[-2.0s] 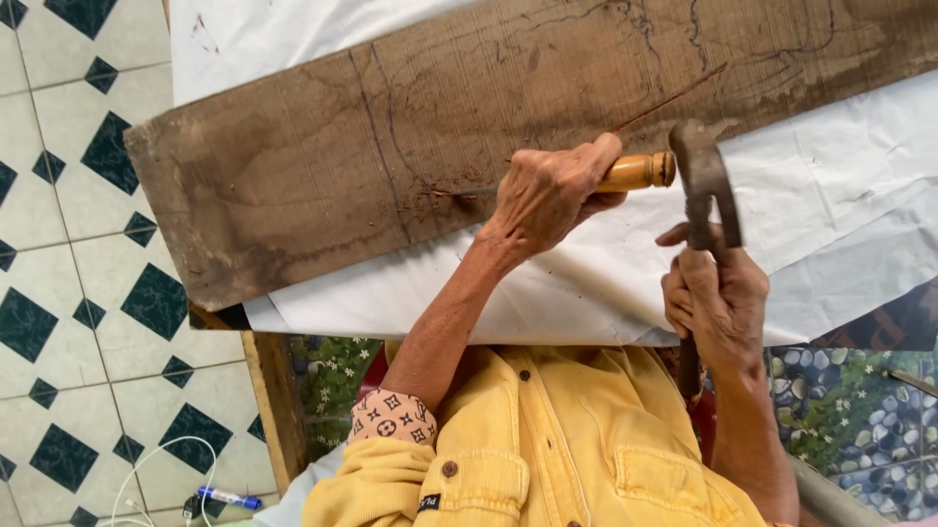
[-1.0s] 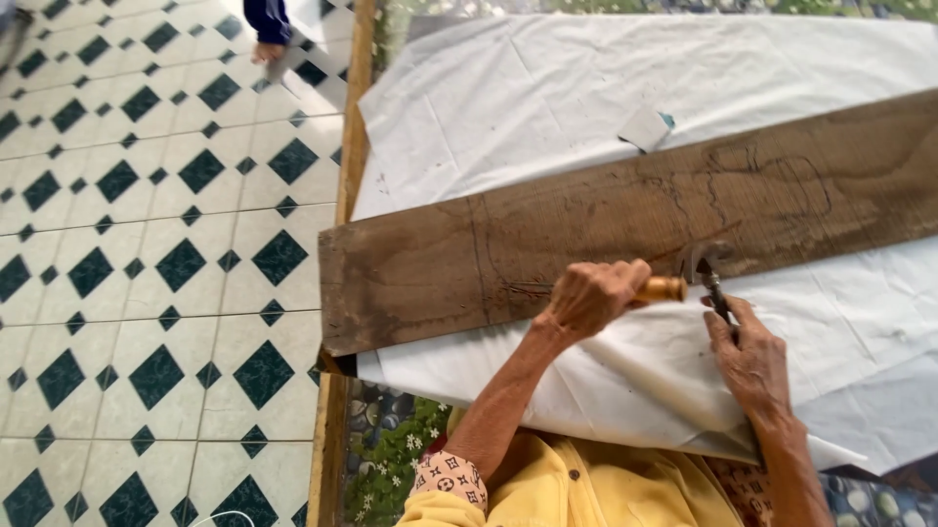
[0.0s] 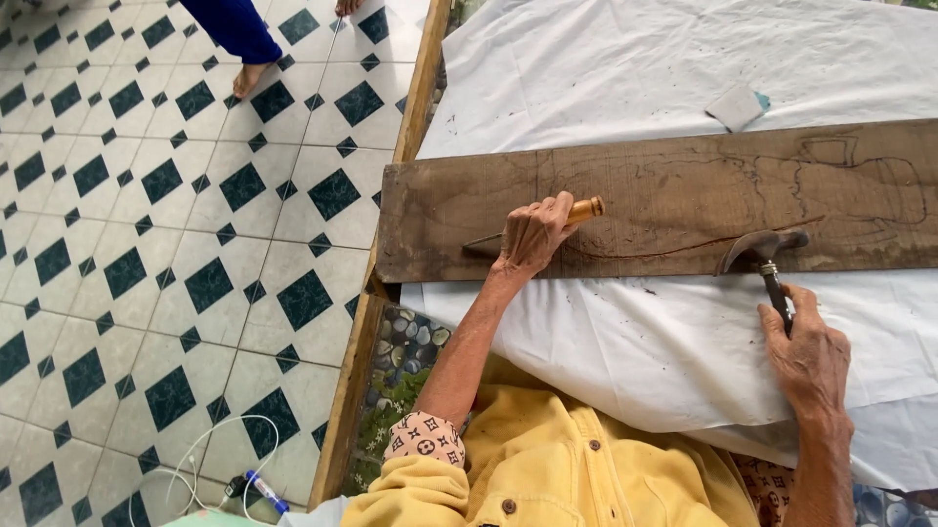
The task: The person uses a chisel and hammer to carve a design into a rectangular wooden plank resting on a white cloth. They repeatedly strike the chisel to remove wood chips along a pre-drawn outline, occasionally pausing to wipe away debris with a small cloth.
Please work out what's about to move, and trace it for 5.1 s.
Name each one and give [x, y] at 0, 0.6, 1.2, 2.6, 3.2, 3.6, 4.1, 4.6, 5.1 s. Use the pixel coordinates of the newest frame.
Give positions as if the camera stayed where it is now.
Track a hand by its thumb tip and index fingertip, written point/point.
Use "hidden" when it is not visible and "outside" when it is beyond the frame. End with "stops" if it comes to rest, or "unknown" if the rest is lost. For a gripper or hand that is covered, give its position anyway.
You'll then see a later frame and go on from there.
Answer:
wooden-handled chisel: [536, 225] [536, 222] [538, 221] [576, 254] [676, 268] stops
claw hammer: [774, 288] [778, 288] [782, 285] [797, 295] [785, 292] stops
left hand: [577, 214]/[559, 215] [582, 214]/[559, 210] [573, 211]/[561, 209] [632, 244]/[605, 223] [742, 292]/[734, 262] [746, 287]/[735, 263] [741, 291]/[741, 266] [734, 278]/[742, 258] [731, 279]/[711, 268]
right hand: [767, 311]/[782, 289] [770, 308]/[784, 288] [773, 307]/[791, 289] [775, 308]/[800, 279] [769, 297]/[787, 282] [772, 303]/[785, 282] [779, 321]/[787, 282] [779, 315]/[787, 284] [790, 308]/[788, 286]

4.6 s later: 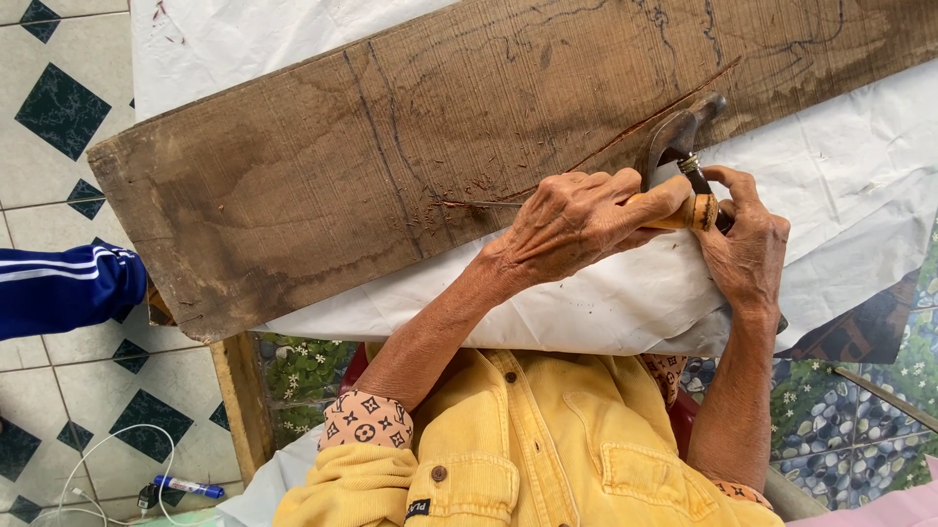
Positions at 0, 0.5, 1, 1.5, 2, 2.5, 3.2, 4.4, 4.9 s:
wooden-handled chisel: [589, 208] [587, 208] [584, 206] [582, 213] [589, 235] [581, 220] [578, 211] [572, 199] [565, 197]
claw hammer: [701, 184] [706, 187] [852, 306] [711, 280] [715, 285] [738, 281] [708, 275] [780, 278] [741, 270]
left hand: [663, 212]/[676, 188] [657, 209]/[634, 200] [657, 212]/[626, 193] [645, 202]/[621, 205] [632, 216]/[626, 237] [658, 225]/[624, 216] [653, 213]/[617, 200] [653, 203]/[612, 190] [644, 203]/[600, 186]
right hand: [694, 214]/[705, 177] [708, 208]/[706, 180] [864, 300]/[850, 277] [704, 293]/[674, 271] [713, 282]/[699, 268] [729, 284]/[713, 256] [697, 285]/[680, 257] [753, 328]/[700, 338] [730, 282]/[697, 248]

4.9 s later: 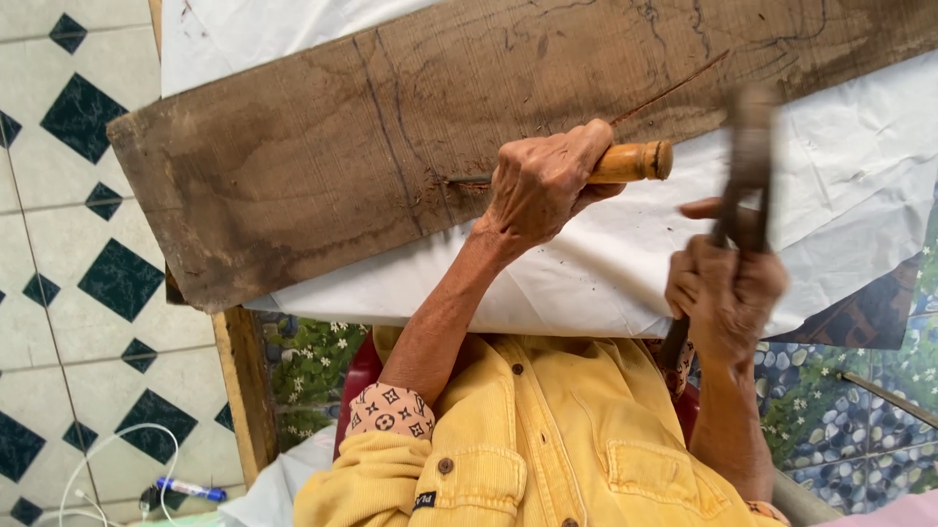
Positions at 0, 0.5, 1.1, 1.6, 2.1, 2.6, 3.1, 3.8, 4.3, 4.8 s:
wooden-handled chisel: [560, 170] [560, 176] [555, 175] [549, 179] [571, 194] [584, 190] [579, 187] [580, 178] stops
claw hammer: [728, 234] [680, 242] [683, 239] [692, 258] [695, 266] [696, 263] [698, 263] [768, 259] [722, 248] [772, 259]
left hand: [635, 173]/[593, 159] [633, 182]/[598, 168] [629, 182]/[591, 170] [615, 170]/[585, 174] [645, 202]/[615, 187] [653, 189]/[621, 186] [642, 186]/[606, 186] [647, 178]/[611, 169] [649, 177]/[609, 161] [656, 180]/[615, 165]
right hand: [717, 243]/[687, 218] [674, 253]/[649, 236] [672, 256]/[648, 236] [691, 250]/[663, 235] [691, 253]/[669, 244] [696, 250]/[671, 241] [697, 250]/[672, 242] [740, 278]/[727, 252] [719, 267]/[684, 240] [742, 277]/[720, 260]

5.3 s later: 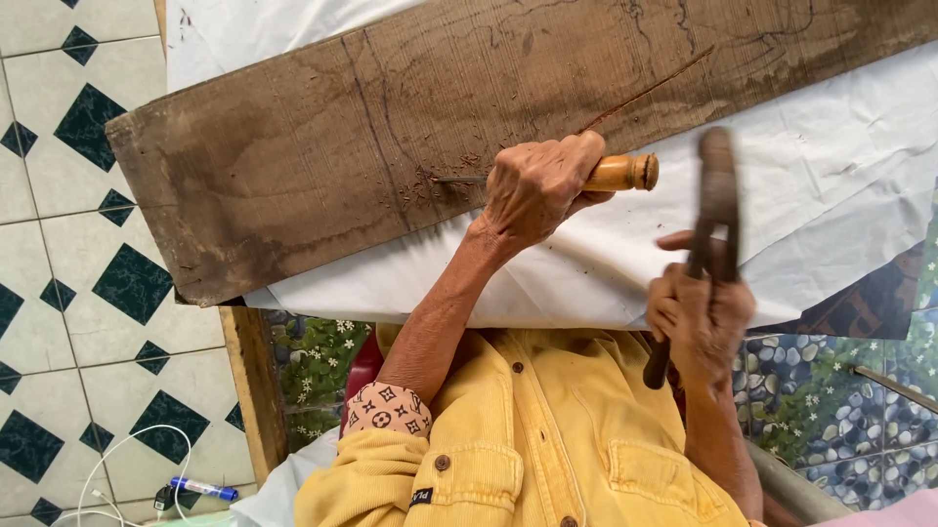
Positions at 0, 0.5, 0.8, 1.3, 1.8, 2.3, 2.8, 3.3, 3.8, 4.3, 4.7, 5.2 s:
wooden-handled chisel: [551, 176] [551, 182] [552, 179] [549, 179] [547, 175] [541, 181] [539, 168] [412, 258] [430, 283] [423, 280] [444, 290] [419, 260]
claw hammer: [701, 261] [674, 258] [697, 253] [721, 245] [743, 259] [694, 189] [672, 185] stops
left hand: [623, 179]/[585, 172] [624, 190]/[590, 179] [622, 186]/[589, 174] [618, 167]/[582, 171] [618, 172]/[579, 165] [597, 157]/[577, 170] [595, 148]/[578, 153] [497, 241]/[449, 166] [504, 280]/[485, 206] [493, 270]/[472, 183] [517, 316]/[513, 237] [503, 256]/[465, 155]
right hand: [692, 266]/[660, 249] [672, 250]/[647, 236] [698, 250]/[673, 235] [716, 257]/[679, 239] [722, 286]/[700, 260] [688, 214]/[696, 186] [672, 207]/[682, 190] [672, 206]/[682, 195] [666, 208]/[679, 189] stops

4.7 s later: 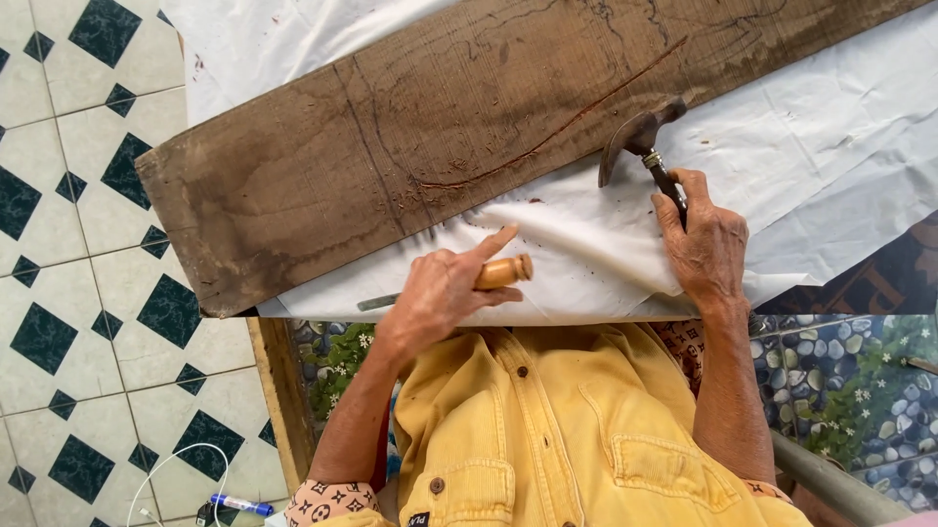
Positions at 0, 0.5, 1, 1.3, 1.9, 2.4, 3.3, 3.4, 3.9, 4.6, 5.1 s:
wooden-handled chisel: [446, 287] [419, 259] [440, 283] [415, 274] [406, 249] [433, 228] [414, 239] [426, 256] [499, 231] [529, 165] [413, 202]
left hand: [518, 308]/[509, 233] [500, 251]/[457, 158] [506, 300]/[499, 219] [476, 253]/[453, 200] [443, 206]/[438, 183] [458, 191]/[453, 208] [444, 205]/[441, 188] [468, 226]/[449, 194] [572, 223]/[540, 212] [578, 139]/[599, 124] [497, 183]/[458, 112]

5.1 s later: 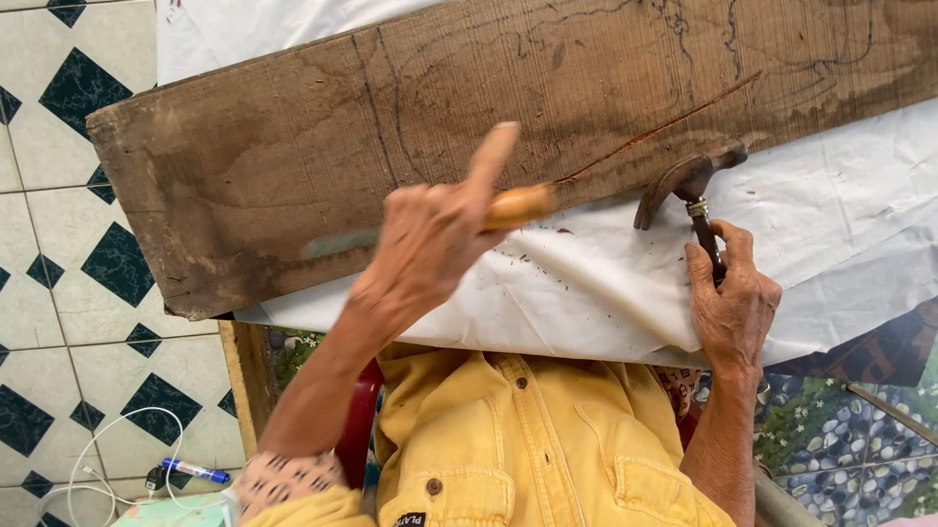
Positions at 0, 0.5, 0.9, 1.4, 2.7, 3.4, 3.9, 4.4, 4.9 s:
wooden-handled chisel: [434, 225] [388, 296] [567, 265] [597, 215] [585, 219] [586, 219] [582, 228] [576, 234] [566, 233]
claw hammer: [702, 227] [702, 225] [704, 226] [709, 236] [707, 231] [742, 259] [785, 345] [785, 345] [700, 319]
left hand: [532, 215]/[501, 129] [460, 278]/[448, 209] [650, 300]/[627, 262] [683, 226]/[669, 199] [660, 235]/[648, 194] [663, 225]/[624, 221] [671, 225]/[621, 227] [657, 232]/[619, 242] [648, 226]/[600, 235]
right hand: [692, 246]/[713, 228] [694, 243]/[715, 229] [695, 244]/[715, 226] [692, 245]/[716, 224] [694, 242]/[711, 228] [742, 277]/[730, 259] [778, 353]/[793, 310] [750, 358]/[719, 362] [697, 332]/[690, 296]

